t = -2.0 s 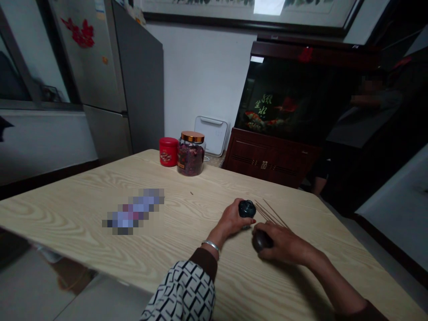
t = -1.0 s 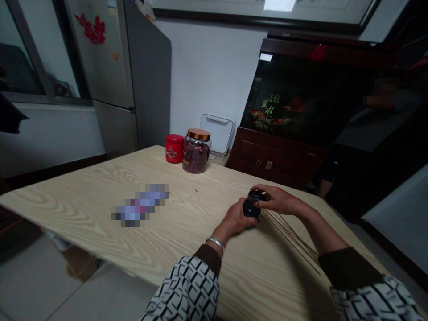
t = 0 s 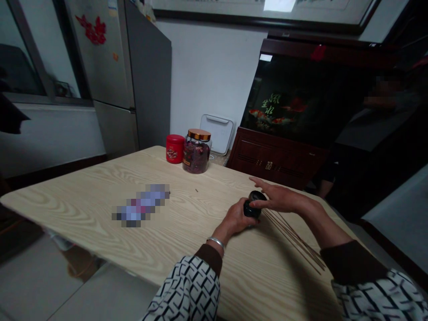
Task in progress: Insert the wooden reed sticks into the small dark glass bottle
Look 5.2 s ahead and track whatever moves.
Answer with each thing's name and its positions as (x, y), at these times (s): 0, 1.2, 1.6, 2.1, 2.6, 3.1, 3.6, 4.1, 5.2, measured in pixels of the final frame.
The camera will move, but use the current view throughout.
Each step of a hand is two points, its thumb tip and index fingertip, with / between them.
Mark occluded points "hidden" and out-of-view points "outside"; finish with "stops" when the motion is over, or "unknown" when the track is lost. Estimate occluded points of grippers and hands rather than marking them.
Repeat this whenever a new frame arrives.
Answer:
left hand: (258, 222)/(252, 203) (258, 222)/(253, 203) (258, 222)/(252, 204) (246, 211)/(241, 198) unknown
right hand: (253, 204)/(249, 181) (255, 205)/(248, 194) (252, 204)/(249, 194) (274, 199)/(271, 211) (401, 217)/(357, 250) outside/(408, 247) (345, 192)/(318, 224) (246, 197)/(261, 197) (254, 204)/(255, 197)

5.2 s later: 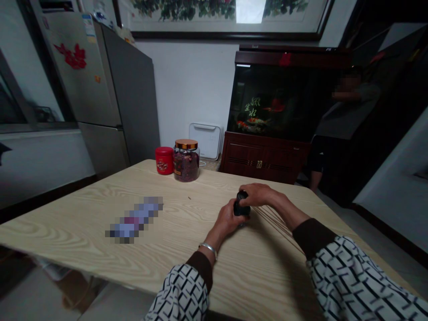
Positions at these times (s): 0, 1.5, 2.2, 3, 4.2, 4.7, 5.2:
round dark bottle cap: (243, 196) (251, 236) stops
wooden reed stick: hidden (285, 221) (278, 202) (268, 176) (257, 179) stops
wooden reed stick: hidden hidden hidden hidden (283, 208) (284, 178) (265, 181)
right hand: (241, 203)/(242, 196) (260, 238)/(265, 227) unknown

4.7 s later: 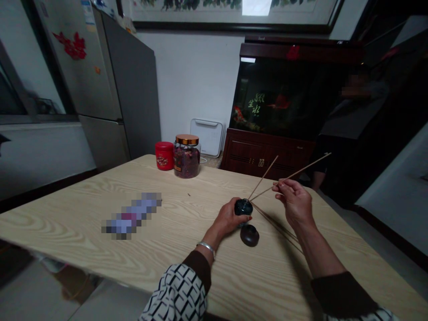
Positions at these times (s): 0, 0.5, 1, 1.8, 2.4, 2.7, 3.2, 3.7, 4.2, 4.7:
wooden reed stick: (290, 177) (268, 180) (267, 179) (267, 179) hidden hidden hidden hidden hidden hidden
wooden reed stick: hidden hidden (279, 226) (297, 179) (268, 178) hidden hidden hidden hidden hidden
wooden reed stick: hidden hidden hidden hidden hidden (278, 229) (280, 230) (291, 179) (264, 178) hidden
right hand: (279, 183)/(281, 182) (256, 190)/(256, 192) (283, 225)/(280, 228) (290, 184)/(292, 182) (256, 189)/(257, 191) (278, 219)/(277, 221) (284, 227)/(283, 229) (278, 188)/(281, 190) (253, 191)/(255, 193) (280, 228)/(278, 232)

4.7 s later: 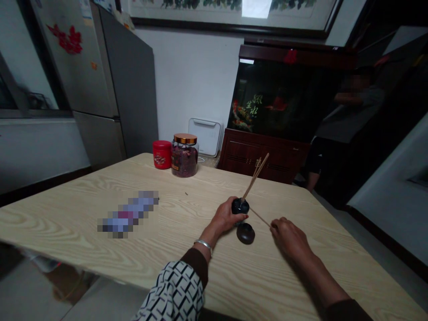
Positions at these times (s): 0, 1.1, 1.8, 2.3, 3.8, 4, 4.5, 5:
small dark glass bottle: (240, 209) (241, 209) (240, 208) (242, 209) (240, 209) (241, 208) (240, 195) (243, 192)
wooden reed stick: (274, 229) (281, 172) (247, 178) (249, 177) (249, 177) hidden hidden hidden
wooden reed stick: hidden (274, 231) (273, 229) (272, 228) (252, 177) hidden hidden hidden
bunch of wooden reed sticks: hidden hidden hidden hidden hidden (252, 174) (252, 165) (254, 162)
left hand: (247, 217)/(241, 202) (247, 217)/(242, 202) (247, 217)/(242, 202) (247, 217)/(242, 201) (246, 217)/(242, 201) (247, 221)/(240, 198) (234, 207)/(230, 192) (230, 207)/(228, 196)
right hand: (276, 226)/(274, 230) (267, 181)/(270, 180) (249, 198)/(248, 200) (275, 226)/(273, 230) (247, 193)/(246, 195) (241, 205)/(246, 196) (239, 194)/(244, 189) unknown

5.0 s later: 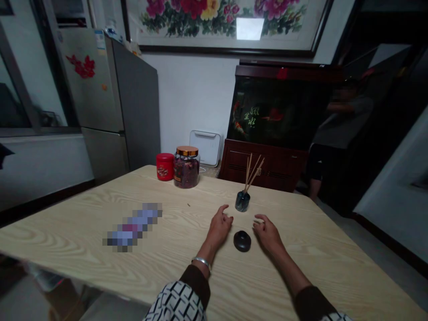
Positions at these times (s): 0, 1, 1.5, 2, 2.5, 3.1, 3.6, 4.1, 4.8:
small dark glass bottle: (242, 202) (242, 202) (242, 202) (242, 201) (240, 218) (241, 219) (242, 218) (240, 220) (239, 221)
round dark bottle cap: (242, 241) (242, 241) (242, 241) (242, 241) (242, 241) (242, 241) (242, 241) (263, 219) (244, 206)
bunch of wooden reed sticks: (252, 172) (252, 172) (252, 172) (252, 173) (250, 185) (277, 207) (279, 237) stops
left hand: (231, 217)/(229, 206) (226, 202)/(222, 156) (227, 192)/(228, 174) (230, 215)/(229, 210) (246, 224)/(242, 206) stops

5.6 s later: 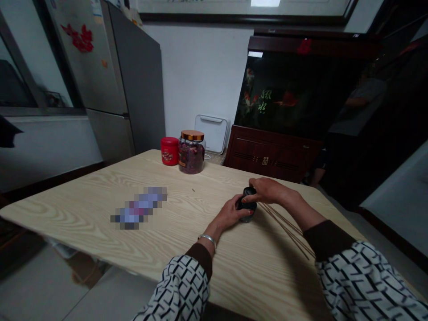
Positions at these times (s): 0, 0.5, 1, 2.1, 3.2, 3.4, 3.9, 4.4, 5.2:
small dark glass bottle: (246, 208) (246, 208) (246, 209) (246, 210) (273, 240) (273, 240) (273, 240) (247, 207) (248, 207)
round dark bottle cap: (249, 193) (251, 195) (250, 195) (251, 197) (284, 223) (284, 223) (284, 223) (252, 195) (251, 194)
left hand: (252, 213)/(250, 198) (253, 213)/(250, 198) (252, 213)/(250, 198) (232, 209)/(230, 200) (248, 135)/(260, 256) (244, 182)/(245, 256) (238, 187)/(244, 230) (259, 214)/(251, 201) (255, 213)/(249, 201)
right hand: (243, 200)/(250, 190) (250, 181)/(254, 172) (250, 195)/(251, 179) (247, 216)/(252, 198) outside (376, 204)/(350, 269) (322, 200)/(302, 236) (240, 194)/(254, 193) (244, 204)/(243, 179)

